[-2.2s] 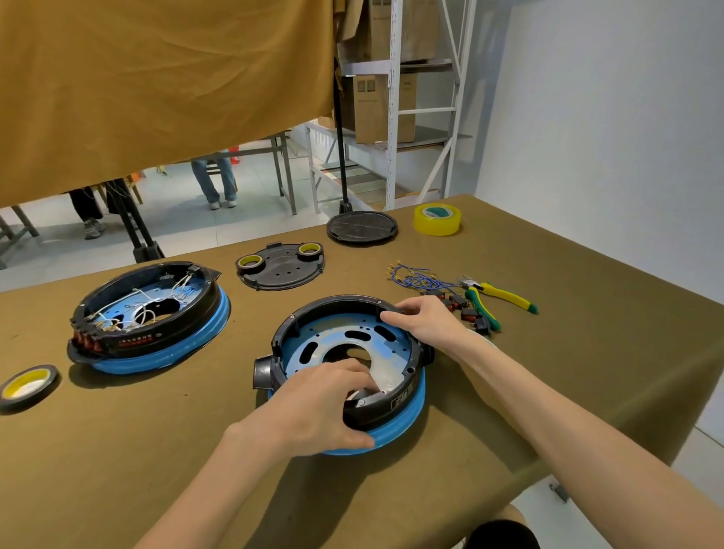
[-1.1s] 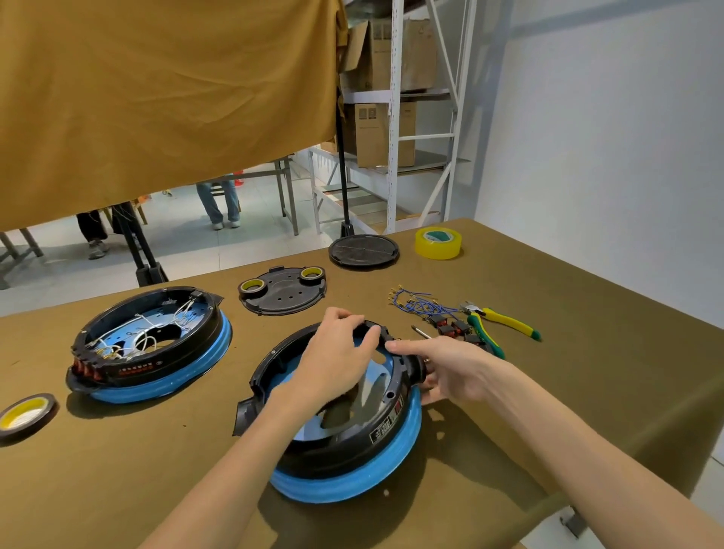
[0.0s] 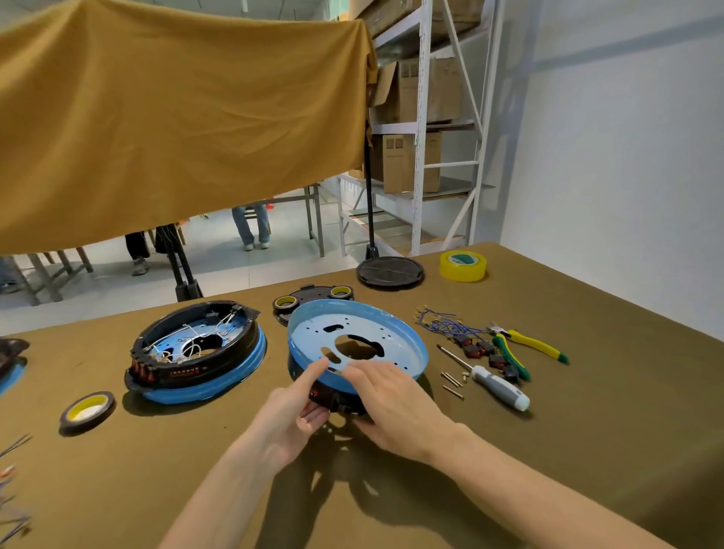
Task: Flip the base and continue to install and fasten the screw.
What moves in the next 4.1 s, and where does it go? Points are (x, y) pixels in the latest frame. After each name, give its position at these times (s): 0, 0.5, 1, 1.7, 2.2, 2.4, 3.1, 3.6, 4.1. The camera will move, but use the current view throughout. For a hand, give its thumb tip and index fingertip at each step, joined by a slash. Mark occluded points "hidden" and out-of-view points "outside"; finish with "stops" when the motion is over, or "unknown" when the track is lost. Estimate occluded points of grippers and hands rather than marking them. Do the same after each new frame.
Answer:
round blue and black base: (355, 353) (351, 362) (355, 368) (390, 400) stops
long silver screw: (449, 377) (446, 377) (444, 376) (340, 370) (328, 370) (320, 383) (316, 391) (319, 393) (322, 392)
left hand: (335, 365)/(322, 384) (300, 379)/(292, 388) (297, 381)/(293, 394) (315, 381)/(322, 400) (315, 385)/(322, 403) (314, 386)/(320, 405) stops
right hand: (352, 423)/(340, 371) (437, 346)/(432, 344) (446, 375)/(448, 372) (335, 372)/(335, 362) (325, 366)/(322, 351) (318, 373)/(328, 364) (323, 386)/(314, 383) (320, 387)/(315, 388) (428, 321)/(420, 317)

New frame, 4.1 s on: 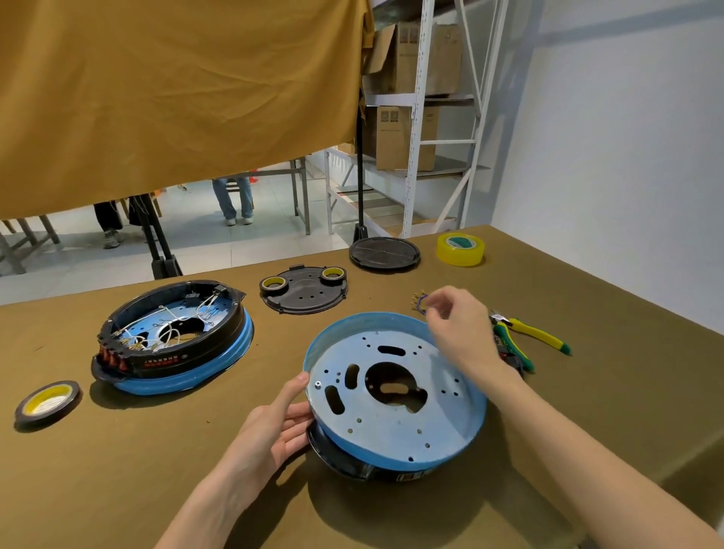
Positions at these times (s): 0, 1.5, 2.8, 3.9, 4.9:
gray-handled screwdriver: hidden (363, 303) (332, 306) (320, 334) (314, 339)
long silver screw: (318, 386) (318, 390) (318, 393) (318, 403) (319, 405)
left hand: (313, 379)/(316, 404) (316, 385)/(320, 415) (317, 386)/(320, 418) (318, 394)/(323, 427) (317, 395)/(321, 423)
right hand: (433, 309)/(424, 305) (356, 279)/(364, 274) (311, 297)/(326, 263) (284, 298)/(309, 278) (282, 317)/(290, 280)

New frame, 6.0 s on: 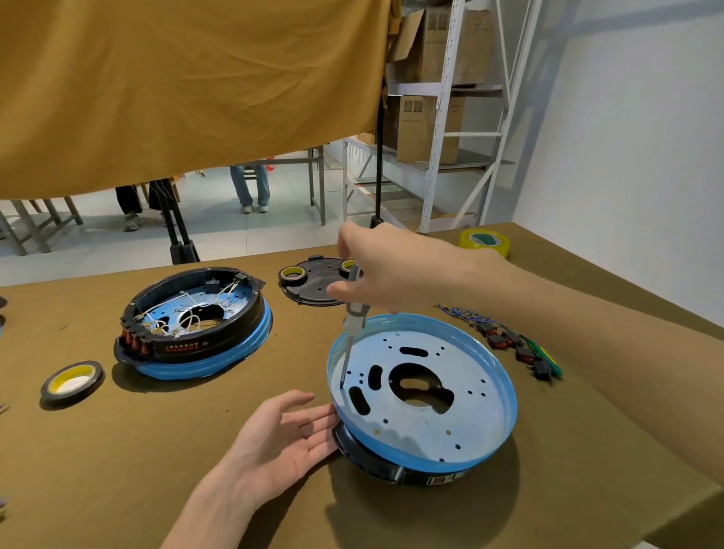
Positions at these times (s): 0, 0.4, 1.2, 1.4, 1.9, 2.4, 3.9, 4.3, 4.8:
left hand: (323, 401)/(338, 411) (324, 405)/(339, 408) (325, 408)/(338, 408) (326, 407)/(338, 407) (325, 409)/(336, 408) (326, 411)/(337, 407) (327, 414)/(340, 412) (326, 414)/(338, 411) (329, 423)/(339, 409)
right hand: (328, 286)/(346, 256) (331, 290)/(339, 256) (324, 278)/(344, 255) (336, 293)/(341, 257) (340, 302)/(333, 259) (324, 299)/(337, 258) (330, 286)/(345, 257) (340, 303)/(346, 267) (333, 272)/(352, 244)

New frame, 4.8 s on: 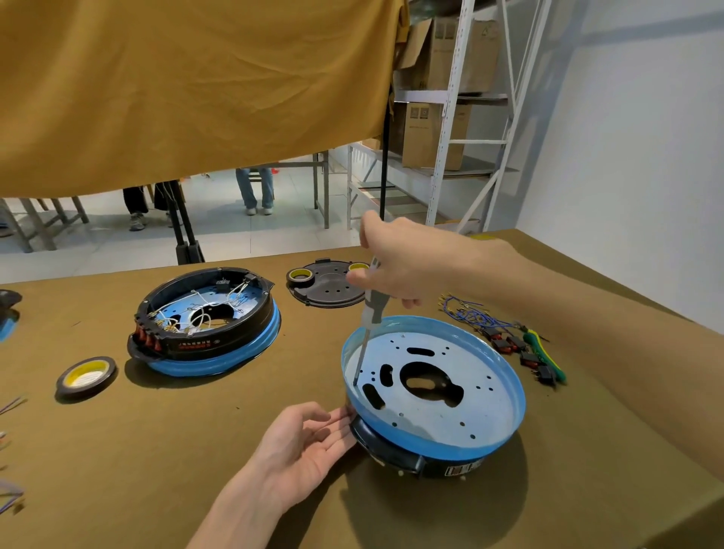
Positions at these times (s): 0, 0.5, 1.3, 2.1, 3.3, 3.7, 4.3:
gray-handled screwdriver: (374, 306) (372, 311) (369, 315) (362, 318) (369, 326) stops
left hand: (338, 421)/(348, 408) (341, 425)/(351, 415) (372, 406)/(362, 417) (378, 409)/(362, 419) (367, 401)/(360, 420) stops
right hand: (347, 274)/(366, 247) (343, 286)/(359, 251) (360, 313)/(355, 269) (347, 309)/(347, 270) (347, 307)/(349, 261) (348, 305)/(351, 268) (346, 305)/(352, 267)

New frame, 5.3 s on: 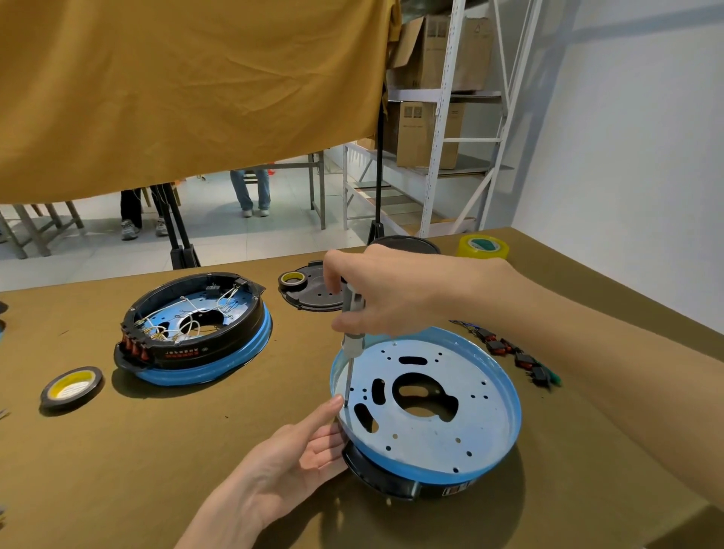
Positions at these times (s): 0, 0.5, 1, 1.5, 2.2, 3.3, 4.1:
gray-handled screwdriver: (353, 334) (363, 330) (360, 329) (355, 334) (351, 332) (349, 332) (385, 303)
right hand: (330, 322)/(336, 291) (352, 322)/(357, 297) (334, 311)/(365, 304) (334, 320)/(356, 309) (350, 336)/(352, 305) (344, 333)/(352, 306) (381, 310)/(396, 283)

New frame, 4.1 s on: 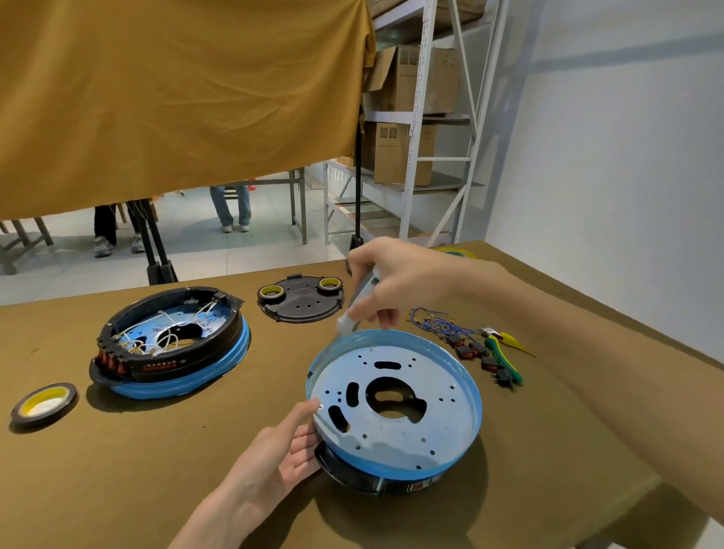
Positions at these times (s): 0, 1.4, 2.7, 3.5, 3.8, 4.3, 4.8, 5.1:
round blue and black base: (394, 410) (359, 399) (374, 405) (363, 364) (379, 344) (386, 401) (394, 454) (395, 456)
gray-handled screwdriver: (354, 310) hidden (465, 347) stops
long silver screw: (321, 406) (290, 396) hidden hidden hidden hidden hidden hidden
long silver screw: hidden hidden (444, 355) (502, 371) stops
left hand: (327, 404)/(326, 425) (290, 382)/(284, 371) (385, 428)/(382, 412) (385, 406)/(391, 387) (355, 350)/(372, 346) (316, 351)/(331, 360) (334, 380)/(340, 400) (345, 384)/(357, 371)
right hand: (350, 316)/(363, 291) (439, 367)/(440, 367) (420, 351)/(417, 345) (458, 366)/(453, 363) (458, 365)/(457, 362) (441, 301)/(438, 310) (406, 351)/(410, 357) (383, 354)/(382, 356)

